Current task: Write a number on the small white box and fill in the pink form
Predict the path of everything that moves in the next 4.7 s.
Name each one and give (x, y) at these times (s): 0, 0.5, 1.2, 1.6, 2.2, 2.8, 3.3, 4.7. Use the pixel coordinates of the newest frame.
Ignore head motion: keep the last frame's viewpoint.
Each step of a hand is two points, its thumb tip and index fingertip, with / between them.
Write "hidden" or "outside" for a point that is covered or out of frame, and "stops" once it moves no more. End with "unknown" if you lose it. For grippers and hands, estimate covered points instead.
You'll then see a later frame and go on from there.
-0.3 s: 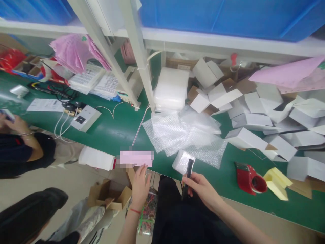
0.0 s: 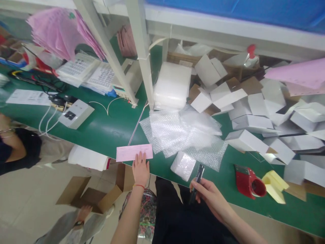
small white box: (183, 165) (183, 165) (183, 165) (183, 165) (183, 164) (195, 178) (192, 170) (195, 174)
black marker: (197, 182) (196, 174) (195, 174) (214, 171) (205, 143) (220, 178) (218, 171) (217, 168)
black marker cap: (192, 199) (191, 189) (188, 185) (196, 192) (170, 172) (180, 182) (182, 182) (181, 174)
left hand: (147, 161)/(145, 153) (146, 159)/(143, 152) (192, 184)/(192, 189) (200, 194)/(198, 207) (172, 169)/(172, 168) (183, 177)/(183, 177) (187, 179)/(184, 178) (184, 169)/(184, 175)
right hand: (191, 181)/(191, 189) (191, 173)/(190, 180) (192, 176)/(191, 178) (214, 168)/(211, 173) (204, 143)/(202, 146) (222, 176)/(218, 182) (219, 173)/(213, 176) (213, 165)/(211, 166)

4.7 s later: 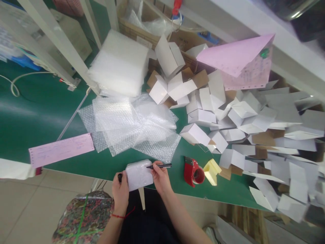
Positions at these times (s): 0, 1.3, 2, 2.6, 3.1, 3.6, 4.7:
small white box: (139, 175) (135, 163) (134, 171) (133, 177) stops
black marker: (159, 166) (158, 154) (159, 169) (143, 184) (142, 184) (144, 184) (153, 181)
black marker cap: (120, 178) (108, 170) (114, 175) (119, 178) stops
left hand: (124, 171)/(126, 177) (115, 162)/(117, 165) unknown
right hand: (154, 164)/(155, 164) (152, 153)/(154, 154) (150, 172)/(153, 170) (135, 180)/(137, 182) (135, 180)/(137, 184) (137, 180)/(139, 183) (144, 178)/(147, 180)

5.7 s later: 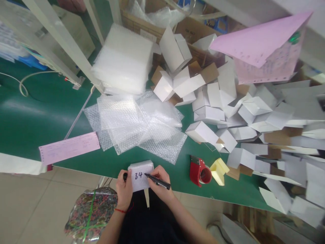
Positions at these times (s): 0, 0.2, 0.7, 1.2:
small white box: (141, 176) (141, 175) (142, 176) (135, 180)
black marker: (158, 181) (158, 180) (163, 177) (144, 181)
black marker cap: (125, 176) (126, 176) (125, 177) (117, 194)
left hand: (130, 170)/(130, 178) (130, 170)/(130, 178) (131, 170)/(130, 177) (124, 188)/(121, 199)
right hand: (150, 177)/(152, 180) (150, 176)/(152, 179) (154, 177)/(157, 177) (138, 186)/(138, 181)

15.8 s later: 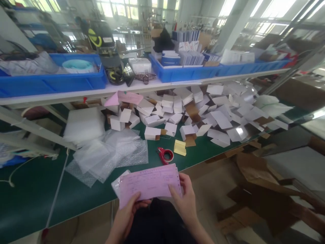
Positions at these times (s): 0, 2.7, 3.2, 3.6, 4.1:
pink paper form: (150, 185) (129, 166) stops
blue ballpoint pen: hidden hidden hidden (47, 212) (127, 178)
left hand: (143, 192)/(142, 190) outside unknown

